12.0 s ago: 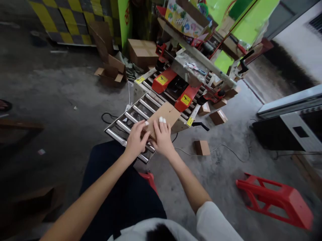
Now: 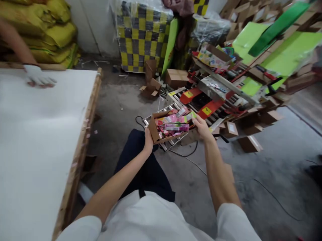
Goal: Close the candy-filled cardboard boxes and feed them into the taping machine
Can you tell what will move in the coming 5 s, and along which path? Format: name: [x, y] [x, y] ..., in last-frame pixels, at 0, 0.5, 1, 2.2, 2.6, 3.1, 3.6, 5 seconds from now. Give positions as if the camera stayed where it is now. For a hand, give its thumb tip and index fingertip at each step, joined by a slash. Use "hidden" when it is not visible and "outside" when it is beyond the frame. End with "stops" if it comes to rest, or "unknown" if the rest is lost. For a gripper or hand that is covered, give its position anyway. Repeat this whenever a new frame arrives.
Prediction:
candy-filled cardboard box: [172, 126] [176, 127] [171, 130] [173, 131] [174, 132] [177, 124] [198, 100] hidden
candy-filled cardboard box: [77, 102] [77, 102] [77, 102] [77, 102] [77, 102] [77, 102] [77, 102] [53, 126]
right hand: [190, 118]/[186, 111] [184, 125]/[180, 120] [181, 141]/[175, 129] [175, 127]/[177, 124] [171, 133]/[177, 124] [162, 138]/[166, 125] [176, 113]/[179, 104] [103, 130]/[98, 132]

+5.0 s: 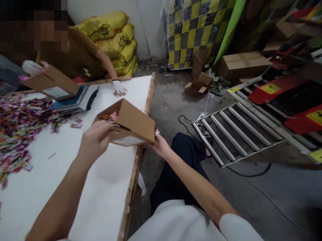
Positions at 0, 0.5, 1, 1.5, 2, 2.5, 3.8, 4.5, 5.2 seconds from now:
candy-filled cardboard box: [127, 125] [220, 127] [260, 140] [250, 138] [243, 137] [245, 136] [244, 137] [241, 137] [244, 138]
left hand: [116, 129]/[119, 130] [242, 150]/[239, 149] [260, 151]/[269, 143] [233, 148]/[234, 135] [229, 137]/[215, 114] [233, 137]/[225, 122] [231, 137]/[223, 122] [233, 136]/[224, 120] [229, 131]/[222, 125]

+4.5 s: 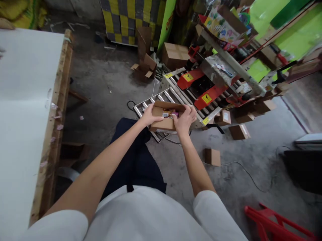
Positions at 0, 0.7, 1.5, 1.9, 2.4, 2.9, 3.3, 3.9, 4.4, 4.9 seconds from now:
candy-filled cardboard box: [168, 118] [169, 118] [184, 100] [196, 87] hidden hidden hidden hidden hidden hidden
left hand: [163, 118]/[158, 105] [160, 114]/[156, 109] [164, 126]/[161, 121] [145, 143]/[144, 142] [121, 136]/[122, 140] [91, 170]/[98, 170] [98, 164]/[101, 167] [96, 166]/[101, 167] [100, 163]/[103, 167] [103, 163]/[102, 166]
right hand: [175, 112]/[185, 104] [178, 115]/[178, 112] [176, 109]/[179, 99] [171, 101]/[176, 94] [123, 137]/[120, 131] [99, 163]/[98, 155] [101, 162]/[99, 156] [103, 162]/[101, 157] stops

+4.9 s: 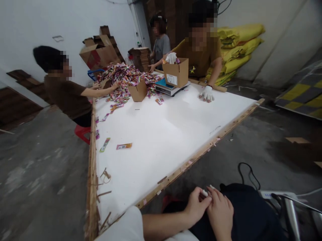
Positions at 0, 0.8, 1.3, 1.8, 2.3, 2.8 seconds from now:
candy-filled cardboard box: [176, 72] [176, 72] [176, 72] [176, 72] [176, 72] [190, 99]
left hand: [212, 199]/[207, 198] [210, 201]/[209, 199] [209, 200]/[212, 199] [209, 200]/[212, 200] [218, 170]/[213, 155] [208, 108]/[204, 102]

